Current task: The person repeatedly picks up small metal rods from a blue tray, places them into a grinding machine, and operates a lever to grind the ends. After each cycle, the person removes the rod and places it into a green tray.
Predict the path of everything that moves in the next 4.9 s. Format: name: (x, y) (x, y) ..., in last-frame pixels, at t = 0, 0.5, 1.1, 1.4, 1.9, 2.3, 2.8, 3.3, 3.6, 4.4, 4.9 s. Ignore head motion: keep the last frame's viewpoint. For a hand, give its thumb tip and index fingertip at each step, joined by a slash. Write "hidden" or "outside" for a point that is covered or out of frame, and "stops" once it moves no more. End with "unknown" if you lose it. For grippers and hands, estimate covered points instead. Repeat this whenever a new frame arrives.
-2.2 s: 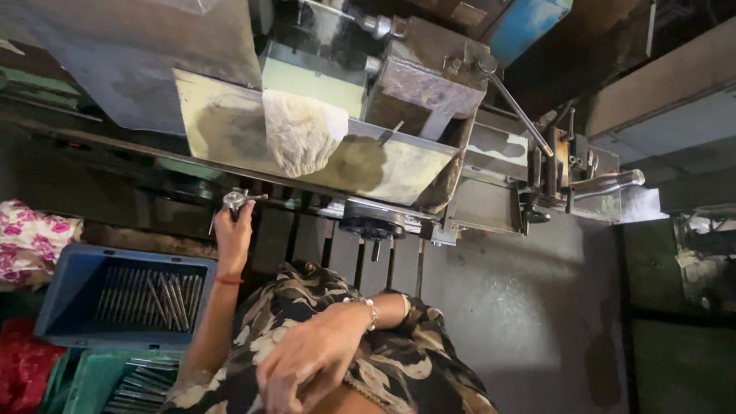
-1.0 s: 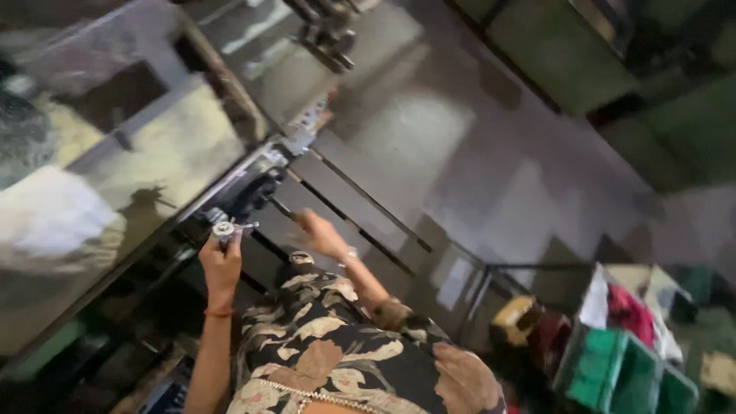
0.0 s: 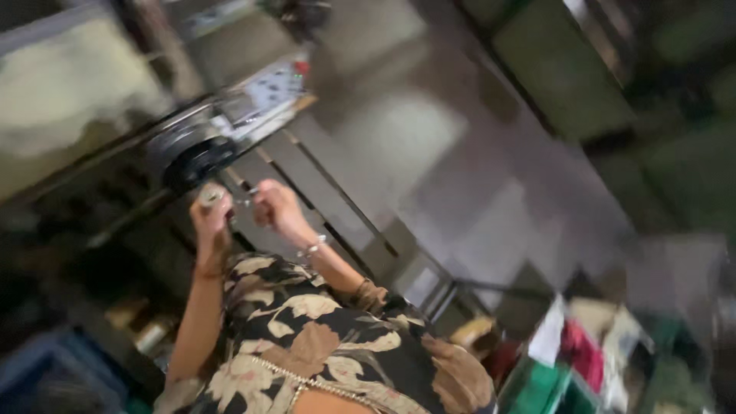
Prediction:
steel rod: (214, 205) (187, 235) (102, 297) (77, 321) (133, 326) hidden hidden hidden hidden hidden hidden
metal ring clamp with screw: (219, 197) (191, 224) (102, 289) (75, 315) (33, 285) (158, 236) (172, 254) (158, 272) (121, 289) (166, 212) (179, 184)
steel rod: hidden hidden hidden hidden hidden hidden hidden (140, 402) (85, 335) (157, 228) (183, 214)
left hand: (227, 194)/(224, 204) (198, 208)/(193, 234) (83, 275)/(109, 291) (62, 298)/(86, 305) (114, 312)/(115, 313) (123, 330)/(116, 324) (169, 358)/(180, 352) (133, 388)/(150, 375) (104, 340)/(105, 342) (184, 220)/(152, 208) (194, 176)/(188, 183)
right hand: (258, 187)/(256, 204) (221, 191)/(220, 206) (102, 249)/(107, 260) (77, 287)/(78, 288) (54, 264)/(53, 261) (177, 216)/(169, 217) (181, 235)/(181, 235) (168, 255)/(166, 252) (146, 267)/(139, 263) (205, 195)/(194, 200) (220, 169)/(229, 175)

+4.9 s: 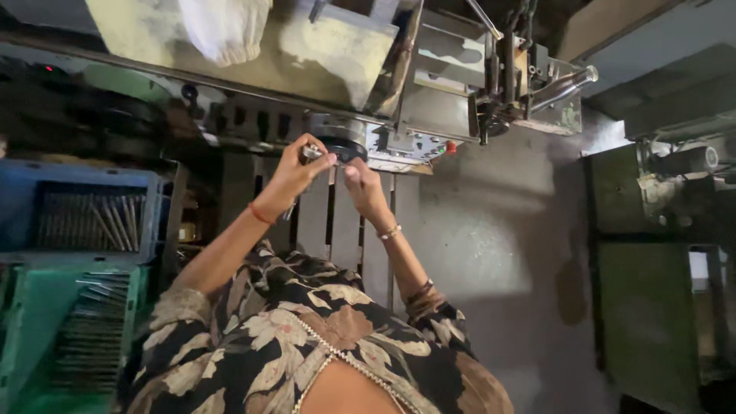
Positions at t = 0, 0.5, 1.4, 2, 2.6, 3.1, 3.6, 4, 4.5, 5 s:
metal ring clamp with screw: (317, 154) (312, 152) (227, 89) (237, 33) outside outside outside outside outside outside
steel rod: (301, 175) (293, 179) (215, 90) (226, 37) (276, 5) outside outside outside outside outside
tailstock lever: (483, 16) (483, 16) (483, 16) (483, 16) (483, 16) (465, 30) (465, 32) (466, 16) (463, 8) outside
left hand: (332, 158)/(323, 159) (331, 159)/(322, 160) (275, 121)/(264, 115) (275, 82)/(273, 83) (326, 38)/(320, 43) outside outside outside outside outside
right hand: (350, 167)/(350, 176) (331, 178)/(344, 165) (276, 137)/(288, 125) (281, 125)/(290, 123) (327, 78)/(350, 78) (505, 48)/(506, 70) (506, 68)/(501, 86) (514, 60)/(508, 74) (509, 70)/(504, 85) (505, 104)/(491, 115)

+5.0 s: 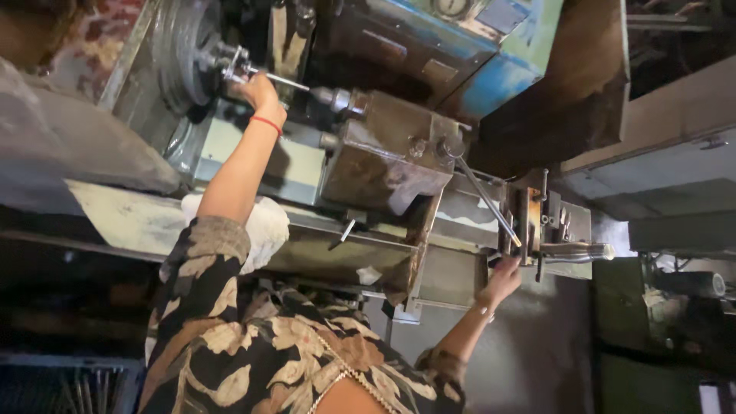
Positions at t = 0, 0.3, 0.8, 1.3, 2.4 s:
steel rod: (244, 83) (293, 90) (195, 256) (160, 291) (110, 352)
metal ring clamp with screw: (230, 72) (268, 50) (176, 233) (145, 282) (140, 359)
small flat metal wrench: (343, 235) (343, 235) (343, 235) (302, 228) (140, 384)
left hand: (263, 50)/(247, 54) (289, 64)/(290, 67) (205, 221)/(198, 227) (130, 263)/(147, 270) (120, 324)/(129, 340)
right hand: (517, 254)/(501, 257) (419, 311)/(404, 318) (420, 244)/(417, 246) (328, 186)/(332, 203) (202, 293)/(212, 293)

